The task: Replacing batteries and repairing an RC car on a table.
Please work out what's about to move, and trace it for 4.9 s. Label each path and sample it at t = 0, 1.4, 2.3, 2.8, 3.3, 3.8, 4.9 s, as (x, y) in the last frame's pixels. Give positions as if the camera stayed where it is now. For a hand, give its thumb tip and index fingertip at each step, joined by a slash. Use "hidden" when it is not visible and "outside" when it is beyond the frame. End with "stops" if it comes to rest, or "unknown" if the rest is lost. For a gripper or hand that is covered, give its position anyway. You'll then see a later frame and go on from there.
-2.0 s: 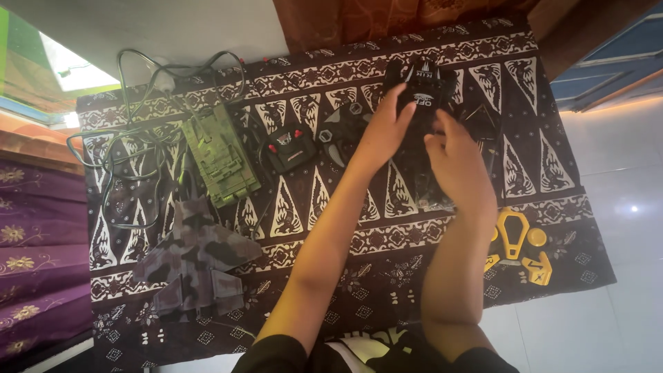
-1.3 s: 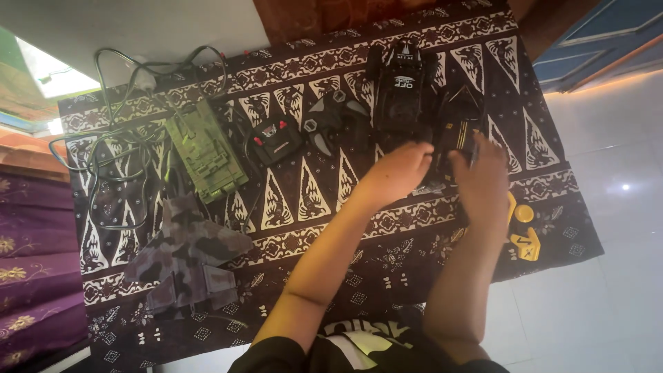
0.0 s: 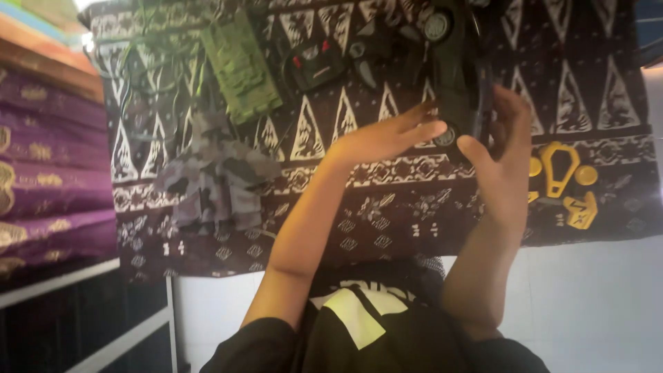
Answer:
black RC sports car: (456, 73) (364, 93) (362, 110) (361, 113) (359, 108) (337, 105) (358, 104)
left hand: (440, 128)/(444, 100) (365, 119)/(350, 86) (354, 122)/(338, 101) (352, 124)/(330, 102) (331, 112)/(329, 98) (321, 116)/(313, 89) (357, 111)/(341, 49)
right hand: (463, 142)/(499, 94) (399, 147)/(394, 117) (389, 134)/(399, 106) (383, 131)/(396, 101) (392, 121)/(396, 93) (389, 153)/(381, 138) (463, 110)/(454, 104)

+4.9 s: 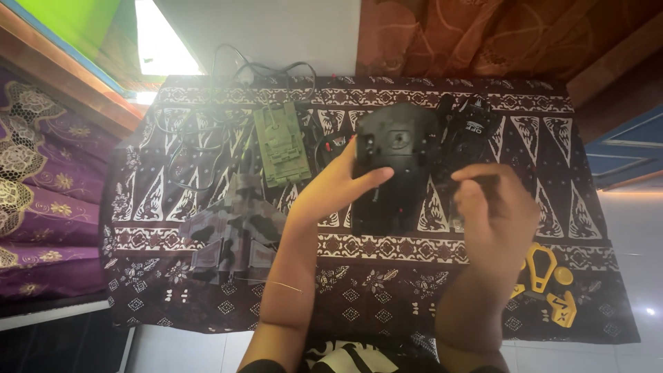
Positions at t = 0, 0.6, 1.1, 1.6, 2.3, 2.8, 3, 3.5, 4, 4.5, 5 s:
black RC sports car: (392, 168) (394, 171) (391, 173) (379, 159) (374, 164) (377, 195) (373, 195) (373, 192) (373, 191) (373, 185) (373, 185)
small screwdriver: (448, 180) (437, 176) (427, 175) (421, 166) (409, 165) (394, 190) (397, 195) hidden hidden hidden hidden
left hand: (390, 173)/(379, 131) (390, 171)/(381, 136) (386, 170)/(374, 136) (378, 158)/(341, 130) (375, 158)/(347, 140) (379, 179)/(355, 164) (371, 177)/(359, 168) (366, 185)/(346, 161) (364, 189)/(345, 162) (399, 252)/(398, 242) (404, 264)/(403, 255)
right hand: (468, 182)/(462, 177) (464, 173)/(455, 175) (448, 173)/(444, 172) (428, 169)/(437, 163) (420, 170)/(426, 167) (400, 204)/(405, 203) (398, 206)/(406, 205) (401, 234)/(398, 226) (407, 288)/(403, 284) (418, 324)/(405, 319) (414, 349)/(409, 344)

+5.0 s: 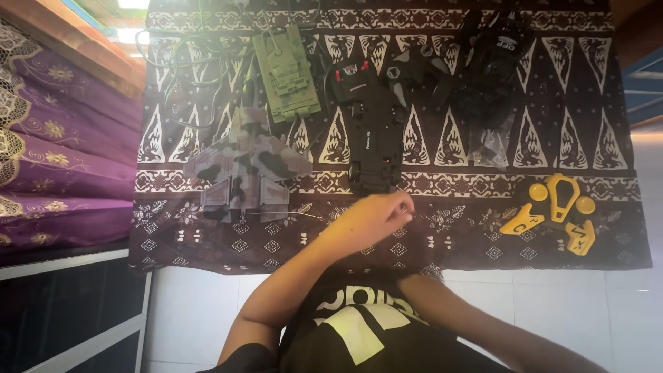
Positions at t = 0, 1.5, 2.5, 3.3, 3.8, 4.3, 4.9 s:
black off-road RC truck: (491, 66) (491, 66) (491, 66) (491, 66) (487, 61) (482, 64) (477, 50)
black RC sports car: (375, 141) (375, 146) (379, 154) (354, 135) stops
left hand: (410, 220)/(409, 212) (369, 127)/(345, 103) (390, 131)/(383, 106) (455, 127)/(460, 105) (480, 92)/(459, 54) (473, 98)/(457, 61) (460, 115)/(413, 42)
right hand: (416, 302)/(411, 297) (406, 162)/(406, 158) (414, 169)/(413, 165) (454, 135)/(456, 128) (479, 111)/(495, 97) (475, 104)/(488, 92) (422, 146)/(461, 122)

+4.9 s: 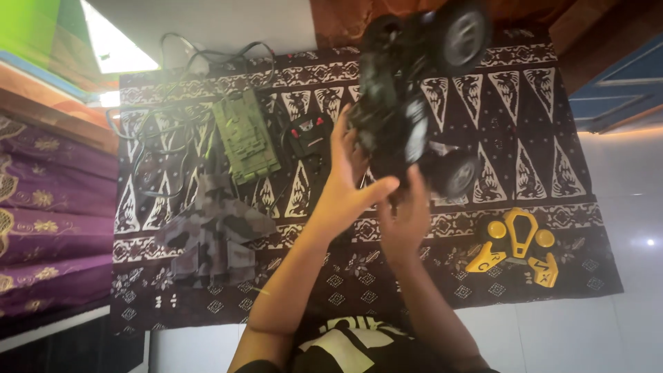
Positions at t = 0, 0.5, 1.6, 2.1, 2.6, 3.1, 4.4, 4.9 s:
black off-road RC truck: (406, 112) (325, 155) (340, 173) (368, 177) (360, 176) (356, 174) (353, 181) (352, 180)
small screwdriver: hidden hidden hidden (366, 168) (351, 161) (347, 155) (349, 169) (344, 166)
left hand: (392, 181)/(347, 106) (311, 192)/(312, 160) (303, 184)/(352, 169) (333, 186)/(363, 182) (328, 189)/(349, 178) (328, 186)/(345, 172) (330, 194)/(346, 174) (328, 192)/(345, 178)
right hand: (379, 193)/(412, 168) (362, 236)/(365, 216) (408, 156)/(406, 155) (372, 159)/(374, 153) (356, 167)/(355, 158) (352, 159)/(353, 151) (356, 165)/(360, 157) (350, 167)/(346, 158)

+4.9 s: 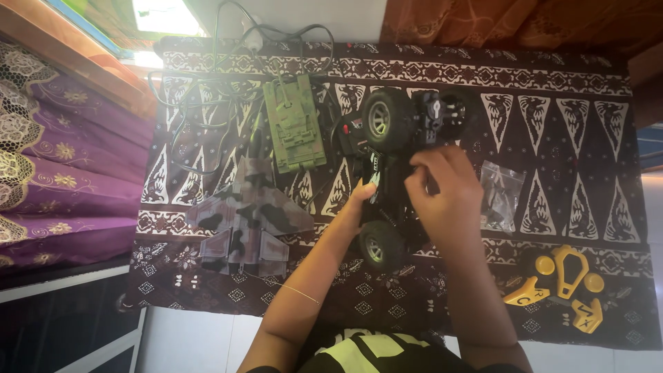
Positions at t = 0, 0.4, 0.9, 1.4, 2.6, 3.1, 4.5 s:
black off-road RC truck: (396, 178) (398, 177) (393, 172) (399, 178) (400, 181) (396, 179) (373, 168)
left hand: (370, 186)/(386, 174) (374, 186)/(394, 177) (366, 179)/(397, 176) (373, 187)/(394, 177) (378, 190)/(394, 167) (372, 190)/(391, 175) (339, 173)/(384, 163)
right hand: (418, 168)/(418, 158) (418, 169)/(422, 161) (415, 168)/(422, 159) (421, 164)/(423, 153) (421, 164)/(424, 157) (419, 163)/(426, 157) (426, 186)/(424, 177)

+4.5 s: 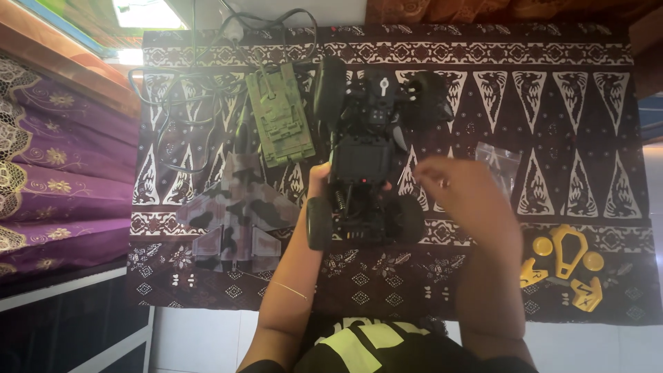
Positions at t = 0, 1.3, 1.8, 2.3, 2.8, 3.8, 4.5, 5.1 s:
black off-road RC truck: (365, 159) (379, 158) (382, 160) (379, 164) (381, 163) (385, 168) stops
left hand: (329, 165)/(377, 153) (342, 163)/(394, 155) (343, 165)/(391, 158) (342, 168)/(401, 154) (353, 163)/(398, 155) (359, 180)/(378, 160) (358, 178)/(383, 169) (356, 180)/(387, 172)
right hand: (420, 174)/(417, 165) (388, 184)/(383, 192) (394, 188)/(390, 188) (407, 176)/(407, 164) (432, 158)/(435, 144) (396, 153)/(400, 144) (391, 152)/(393, 140) (392, 152)/(392, 139)

